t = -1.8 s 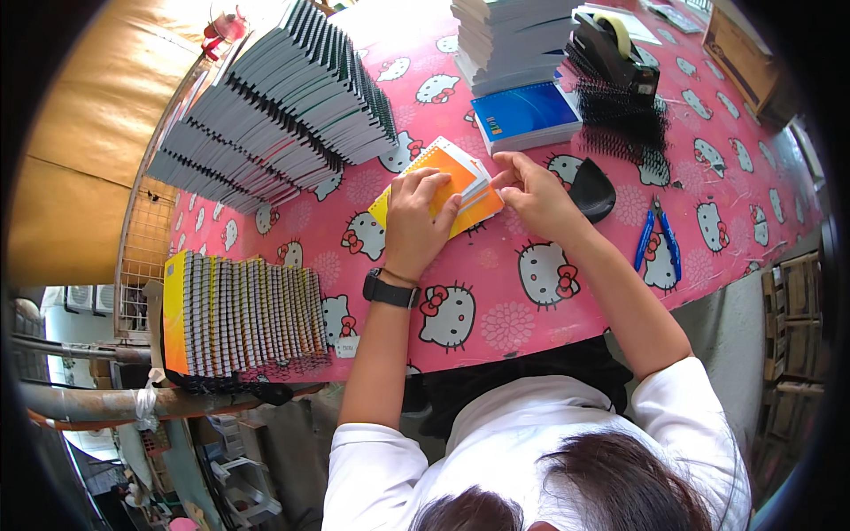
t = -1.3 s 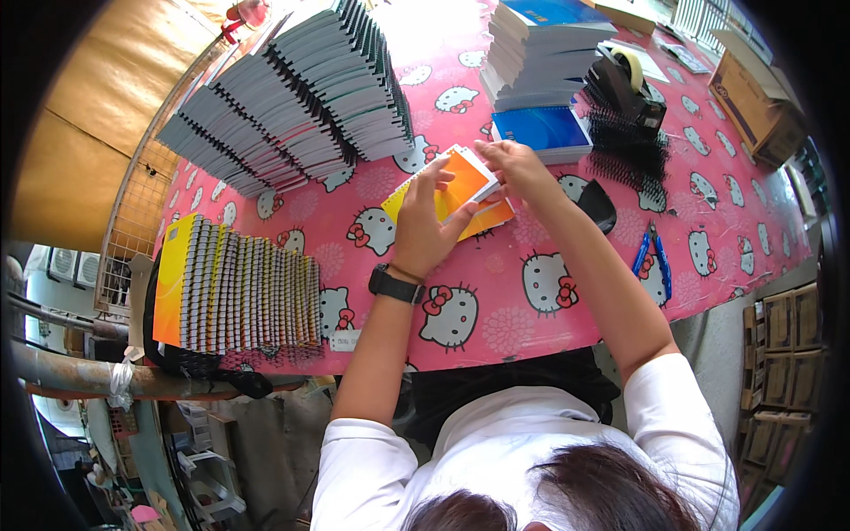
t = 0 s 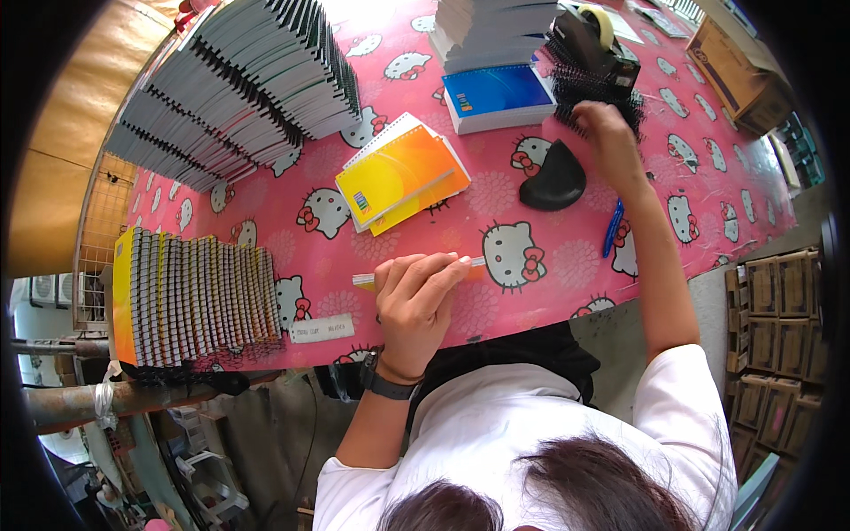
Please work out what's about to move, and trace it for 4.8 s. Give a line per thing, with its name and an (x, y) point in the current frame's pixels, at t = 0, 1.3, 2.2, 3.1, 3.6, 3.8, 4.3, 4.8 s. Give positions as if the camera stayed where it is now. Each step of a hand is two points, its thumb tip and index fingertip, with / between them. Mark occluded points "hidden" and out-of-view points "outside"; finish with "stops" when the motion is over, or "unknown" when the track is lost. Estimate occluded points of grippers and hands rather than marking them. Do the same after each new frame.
black rubber pad: (555, 181) (542, 179) (510, 259) (527, 223) (525, 224) (522, 226) (490, 261) (480, 256)
yellow-orange notebook: (418, 273) (418, 294) (431, 288) (428, 290) (421, 286) (421, 286) (416, 290) (424, 298)
black spiral coil: hidden (523, 303) (530, 300) (538, 292) (530, 282) (525, 279) (517, 303) (516, 293)
left hand: (458, 274)/(464, 261) (492, 302)/(478, 280) (472, 295)/(456, 287) (480, 299)/(480, 288) (477, 288)/(478, 284) (475, 291)/(478, 278) (474, 302)/(449, 261) (465, 302)/(430, 263)
right hand: (587, 123)/(576, 107) (539, 206)/(539, 159) (555, 281)/(496, 263) (524, 259)/(524, 209) (518, 260)/(521, 210) (525, 263)/(519, 217) (516, 274)/(489, 263) (496, 275)/(477, 260)

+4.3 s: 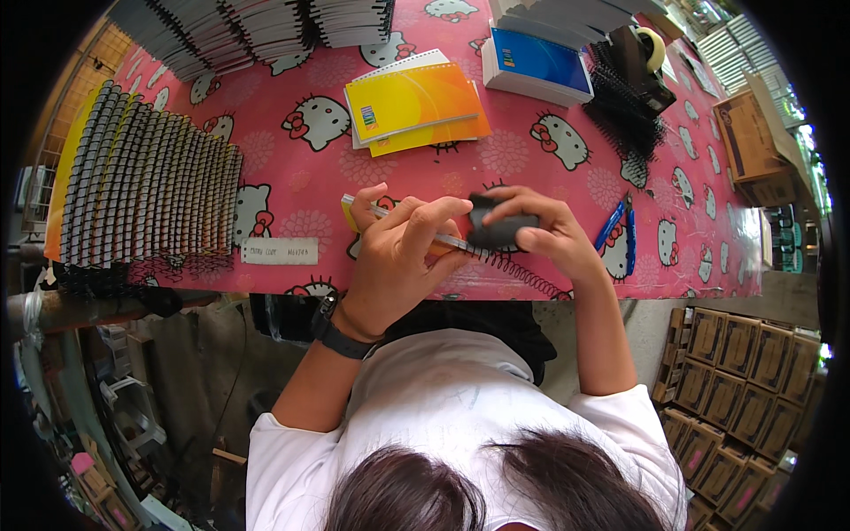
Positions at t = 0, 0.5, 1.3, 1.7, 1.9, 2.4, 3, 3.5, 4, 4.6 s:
black rubber pad: (497, 222) (480, 217) (479, 218) (496, 230) (473, 222) (456, 231) (435, 230) (447, 215) (437, 220) (434, 239)
yellow-orange notebook: (414, 228) (423, 239) (425, 247) (428, 248) (426, 252) (426, 251) (450, 236) (450, 250) (456, 256) (456, 269)
black spiral coil: (521, 272) (522, 262) (501, 269) (501, 269) (495, 271) (480, 274) (488, 254) (491, 266) (493, 264) (471, 284)
left hand: (470, 259)/(467, 206) (458, 257)/(445, 202) (450, 262)/(440, 245) (441, 255)/(426, 233) (421, 260)/(410, 246) (430, 251)/(369, 189) (430, 244)/(395, 219) (424, 259)/(430, 223) (432, 270)/(441, 247) (413, 263)/(409, 245)
right hand: (532, 242)/(495, 224) (511, 236)/(484, 216) (507, 245)/(484, 206) (537, 258)/(490, 224) (502, 246)/(481, 209) (502, 250)/(466, 223) (503, 242)/(458, 219) (526, 233)/(466, 206) (512, 232)/(459, 209) (498, 273)/(469, 238)

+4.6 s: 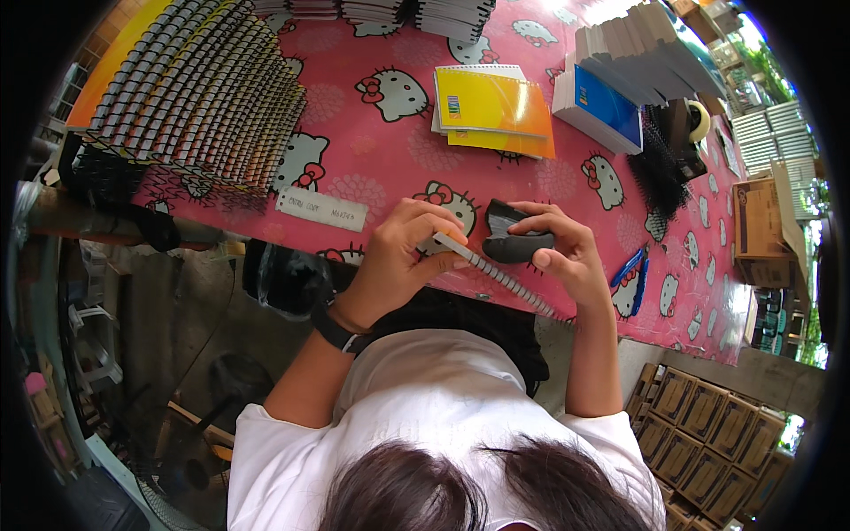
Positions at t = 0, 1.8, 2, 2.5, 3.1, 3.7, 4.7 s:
black rubber pad: (513, 234) (655, 258) stops
yellow-orange notebook: (491, 271) (431, 192) (325, 104) (162, 37) (142, 22) stops
yellow-orange notebook: (491, 104) (491, 104) (491, 104) (491, 104) (495, 105) (485, 82) (501, 210)
black spiral coil: (513, 287) hidden (425, 45) (203, 38) (161, 23) stops
left hand: (457, 254)/(460, 236) (445, 207)/(428, 171) (254, 104)/(168, 4) (104, 88)/(81, 86) (503, 138)/(502, 113) (494, 65)/(484, 55) (507, 218)/(552, 198)
right hand: (548, 280)/(517, 244) (472, 195)/(475, 165) outside (469, 75)/(465, 9) (584, 226)/(590, 209) (638, 202)/(642, 194) (574, 207)/(591, 165)

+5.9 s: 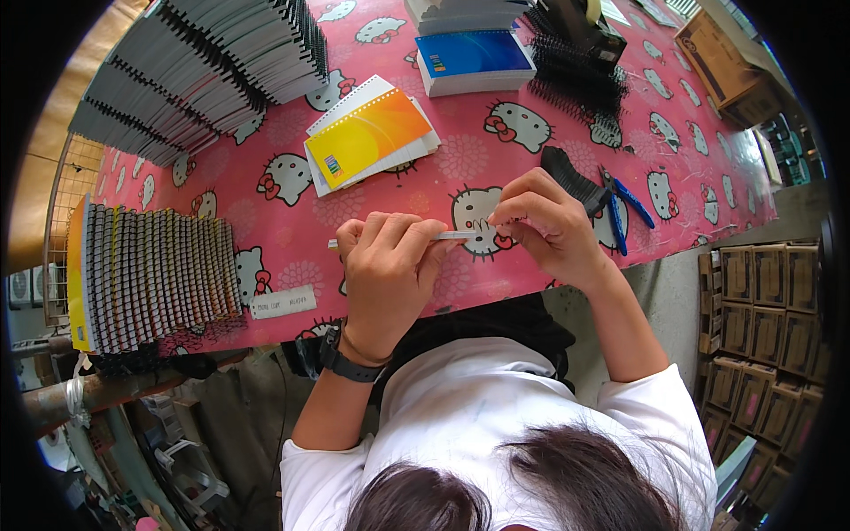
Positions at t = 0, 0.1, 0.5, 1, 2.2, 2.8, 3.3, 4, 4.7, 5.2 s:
black rubber pad: (574, 182) (574, 182) (574, 182) (519, 187) (460, 253) (408, 234) (385, 244) (411, 232) stops
yellow-orange notebook: (402, 240) (403, 240) (406, 243) (401, 251) (400, 252) (425, 250) (428, 251) (412, 251) (335, 286) (321, 314)
black spiral coil: (511, 228) (509, 234) (498, 244) (518, 255) (435, 256) (475, 260) (435, 259) (442, 238) (360, 267) (351, 303)
left hand: (447, 243)/(437, 231) (449, 242)/(439, 229) (470, 247)/(462, 229) (466, 257)/(462, 241) (454, 262)/(425, 197) (421, 255)/(379, 236) (424, 251)/(381, 234) (403, 254)/(383, 233) (342, 283)/(318, 266) (335, 309)/(314, 299)
right hand: (500, 235)/(495, 222) (498, 236)/(490, 222) (489, 251)/(470, 204) (551, 210)/(526, 187) (509, 252)/(475, 243) (454, 232)/(445, 219) (417, 232)/(420, 209) (428, 254)/(415, 211) (334, 294)/(318, 261) (322, 328)/(327, 289)

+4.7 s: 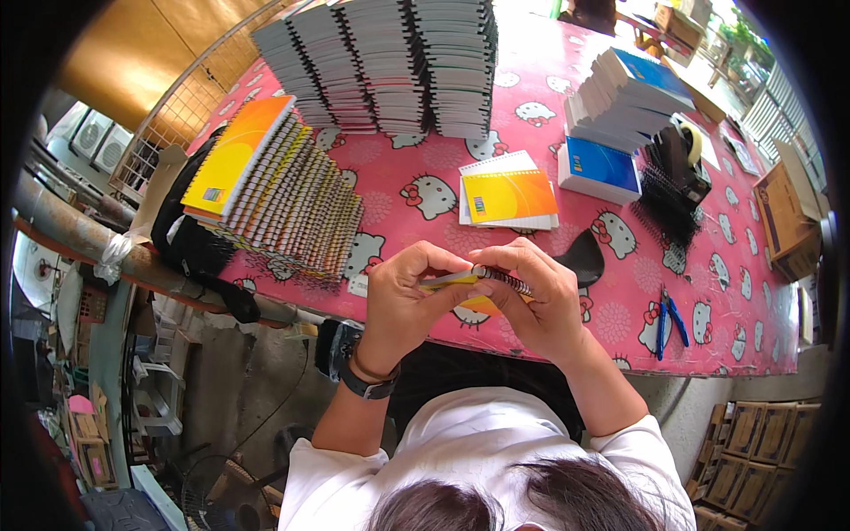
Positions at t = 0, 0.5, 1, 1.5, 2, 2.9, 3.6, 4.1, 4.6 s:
black rubber pad: (582, 259) (582, 259) (582, 259) (582, 259) (582, 259) (605, 253) stops
yellow-orange notebook: (475, 285) (453, 301) (284, 205) (229, 156) stops
yellow-orange notebook: (509, 196) (509, 196) (509, 196) (509, 196) (511, 198) (510, 187) (507, 241) (494, 276) (501, 280)
black spiral coil: (505, 279) (487, 300) (352, 188) (253, 167) (243, 157) stops
left hand: (470, 289)/(461, 268) (458, 305)/(448, 290) (301, 260)/(244, 206) (163, 175)/(199, 158) (453, 230)/(450, 217) (518, 223)/(513, 202) (488, 249)/(468, 197) (501, 284)/(523, 271) (518, 289)/(533, 279)
right hand: (472, 291)/(480, 261) (447, 312)/(469, 285) (293, 108)/(303, 95) (254, 96)/(265, 89) (527, 221)/(533, 207) (609, 258)/(621, 241) (539, 254)/(535, 234) (547, 274)/(543, 255) (641, 227)/(646, 223)

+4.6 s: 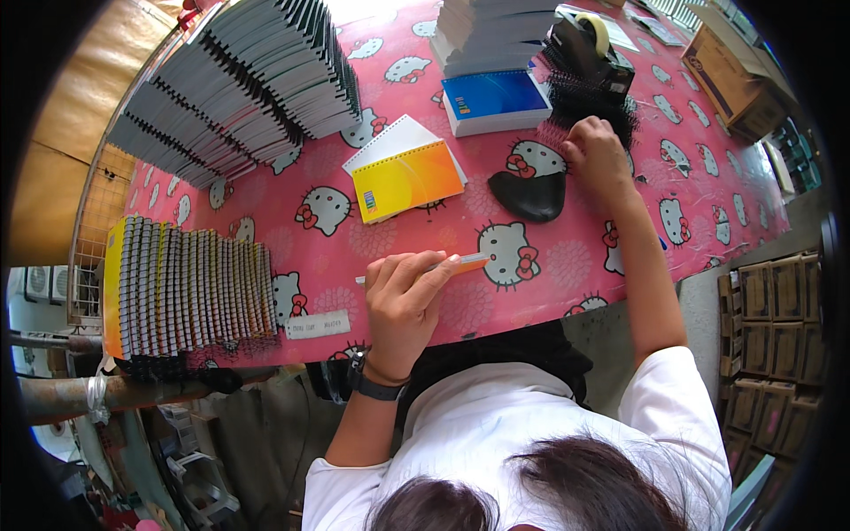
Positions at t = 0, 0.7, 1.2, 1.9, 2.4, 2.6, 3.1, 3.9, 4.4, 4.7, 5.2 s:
black rubber pad: (530, 195) (530, 195) (530, 195) (521, 193) (517, 192) (496, 288) (467, 251) (470, 284) (443, 273) (424, 256) (450, 202)
yellow-orange notebook: (422, 271) (418, 272) (420, 272) (418, 282) (423, 280) (415, 289) (415, 287) (426, 309) (416, 294) (446, 294) (414, 286)
black spiral coil: hidden (510, 246) (513, 261) (537, 277) (536, 291) (470, 299) (512, 293) (489, 309) (484, 291) (464, 292) (438, 253)
left hand: (442, 274)/(453, 259) (442, 275)/(452, 260) (443, 275)/(453, 262) (481, 284)/(469, 266) (483, 289)/(462, 274) (456, 300)/(435, 288) (458, 292)/(435, 281) (453, 309)/(402, 291) (453, 296)/(406, 281) (457, 300)/(416, 286) (442, 273)/(412, 259)
right hand: (569, 143)/(573, 136) (495, 243)/(484, 216) (510, 264)/(493, 254) (519, 204)/(536, 160) (505, 216)/(527, 182) (536, 314)/(494, 284) (502, 269)/(480, 253) (510, 306)/(468, 289) (464, 276)/(443, 255) (458, 281)/(438, 260) (439, 278)/(418, 241)

